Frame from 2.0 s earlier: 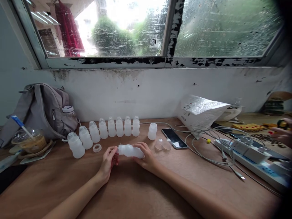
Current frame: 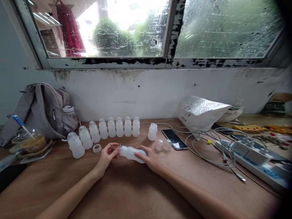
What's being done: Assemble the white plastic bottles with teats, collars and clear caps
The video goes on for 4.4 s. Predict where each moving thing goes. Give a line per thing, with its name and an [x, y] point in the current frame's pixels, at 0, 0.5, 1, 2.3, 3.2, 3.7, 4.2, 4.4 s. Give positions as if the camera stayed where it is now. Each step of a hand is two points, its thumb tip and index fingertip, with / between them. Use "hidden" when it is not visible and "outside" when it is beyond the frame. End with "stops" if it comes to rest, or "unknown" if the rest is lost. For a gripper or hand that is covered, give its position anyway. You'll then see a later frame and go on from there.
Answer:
white plastic baby bottle: [134, 154] [134, 154] [132, 157] [135, 157] [134, 155] [132, 154] [128, 161] [127, 162]
left hand: [119, 148]/[119, 144] [119, 149]/[119, 144] [118, 149]/[118, 143] [126, 160]/[126, 149] [125, 156]/[125, 144] [121, 149]/[114, 136] [121, 149]/[118, 137] [123, 151]/[118, 138]
right hand: [136, 152]/[135, 152] [135, 153]/[135, 152] [134, 157]/[133, 153] [137, 148]/[132, 154] [137, 146]/[131, 155] [136, 146]/[128, 152] [132, 158]/[126, 157] [130, 161]/[124, 158]

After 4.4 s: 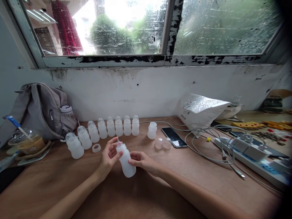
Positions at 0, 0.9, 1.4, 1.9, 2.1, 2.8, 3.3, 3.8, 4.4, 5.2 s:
white plastic baby bottle: [127, 162] [127, 163] [128, 165] [131, 168] [131, 169] [130, 169] [128, 161] [123, 158] [124, 178] [126, 156]
clear plastic cap: [159, 144] [159, 143] [146, 136] [134, 151] [133, 151] [138, 145] [141, 145] [141, 150] [143, 171] [138, 148]
left hand: [122, 151]/[117, 138] [125, 157]/[120, 140] [128, 162]/[123, 143] [132, 170]/[131, 153] [133, 170]/[131, 154] [132, 173]/[135, 159] [126, 160]/[128, 153] [120, 156]/[121, 152] [116, 176]/[120, 178] [126, 158]/[124, 153]
right hand: [129, 160]/[124, 157] [161, 141]/[158, 138] [152, 135]/[148, 130] [140, 152]/[136, 144] [141, 152]/[136, 145] [142, 139]/[139, 136] [142, 137]/[143, 140] [142, 139]/[141, 148] [147, 158]/[143, 167] [139, 141]/[138, 147]

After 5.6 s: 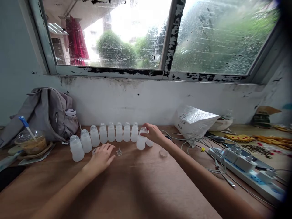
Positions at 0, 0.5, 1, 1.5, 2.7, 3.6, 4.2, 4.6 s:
white plastic baby bottle: [141, 141] [142, 135] stops
white collar ring: [95, 151] [102, 150] [109, 148] [126, 150] [128, 154] [133, 153] stops
clear silicone teat: [119, 152] [119, 152] [119, 152] [128, 155] [128, 154] [132, 154] stops
left hand: [114, 155]/[115, 150] [98, 152]/[98, 152] [108, 150]/[109, 148] [126, 152]/[128, 146] [127, 152]/[128, 153] [132, 155]/[133, 153] [130, 157]/[131, 156] [130, 158]/[131, 157]
right hand: [141, 134]/[141, 128] [142, 128]/[143, 122] [121, 155]/[122, 150] [127, 158]/[128, 155] [135, 156]/[130, 151] [134, 155]/[135, 154] stops

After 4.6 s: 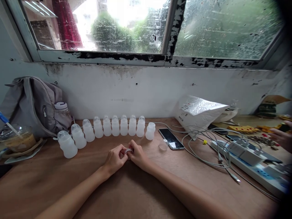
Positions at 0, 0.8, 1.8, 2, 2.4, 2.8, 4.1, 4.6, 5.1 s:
white plastic baby bottle: [150, 131] [150, 131] [150, 130] [147, 129] [133, 141] [131, 144] [131, 143] [131, 143] [134, 152]
white collar ring: [128, 150] [132, 150] [121, 141] [121, 141] [121, 143] [122, 144] [122, 143] [124, 143] [126, 145]
clear silicone teat: [128, 151] [129, 150] [118, 142] [118, 143] [117, 143] [118, 144] [119, 143] [120, 142] [122, 143]
left hand: [126, 154]/[127, 153] [126, 154]/[132, 149] [117, 139]/[119, 147] [116, 139]/[118, 149] [116, 139]/[116, 150] [117, 139]/[116, 150] [118, 140]/[120, 146] [120, 144]/[121, 138] [124, 145]/[125, 142]
right hand: [131, 152]/[130, 150] [130, 148]/[131, 144] [148, 133]/[153, 124] [147, 134]/[149, 127] [136, 147]/[131, 136] [134, 148]/[127, 138] [134, 147]/[127, 138] [135, 147]/[128, 138] [132, 146]/[131, 143]

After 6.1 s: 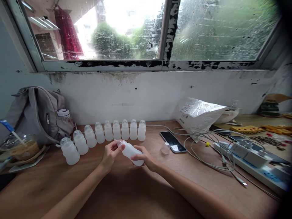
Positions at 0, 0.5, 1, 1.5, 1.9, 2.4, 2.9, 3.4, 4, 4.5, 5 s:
white plastic baby bottle: [133, 154] [130, 152] [122, 154] [125, 158] [125, 159] [125, 159] [125, 160] [125, 160] [127, 157] [129, 149] [145, 141]
clear plastic cap: [165, 149] [165, 149] [165, 148] [151, 144] [140, 147] [138, 149] [137, 152] [137, 153] [135, 150] [128, 143] [146, 134]
white collar ring: [123, 145] [124, 139] [127, 142] [132, 149] [133, 151] hidden hidden hidden hidden hidden hidden
clear silicone teat: [119, 143] [123, 134] [128, 138] [135, 145] [137, 149] hidden hidden hidden hidden hidden hidden
left hand: [124, 145]/[125, 142] [128, 145]/[126, 140] [126, 148]/[124, 141] [129, 156]/[127, 149] [130, 158]/[129, 151] [130, 159]/[130, 151] [131, 160]/[130, 152] [131, 159]/[131, 152] [130, 160]/[129, 155] [135, 161]/[129, 149] [135, 158]/[125, 148]
right hand: [132, 157]/[130, 154] [130, 150]/[124, 154] [168, 144]/[162, 141] [155, 142]/[153, 140] [146, 144]/[142, 141] [143, 147]/[139, 144] [143, 151]/[141, 148] [143, 153]/[142, 149] [138, 148]/[134, 143] [127, 156]/[130, 141] [143, 149]/[146, 145]

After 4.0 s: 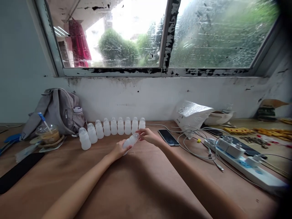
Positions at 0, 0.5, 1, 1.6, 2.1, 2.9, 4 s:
white plastic baby bottle: [130, 143] [131, 139] [145, 135] [149, 129] stops
clear plastic cap: [136, 137] [131, 133] [145, 128] [150, 122] stops
right hand: [138, 137]/[135, 134] [129, 143]/[132, 132] [142, 140]/[145, 138] [147, 135]/[151, 133] [147, 135]/[154, 131] [156, 139]/[163, 136] [148, 145]/[149, 142]

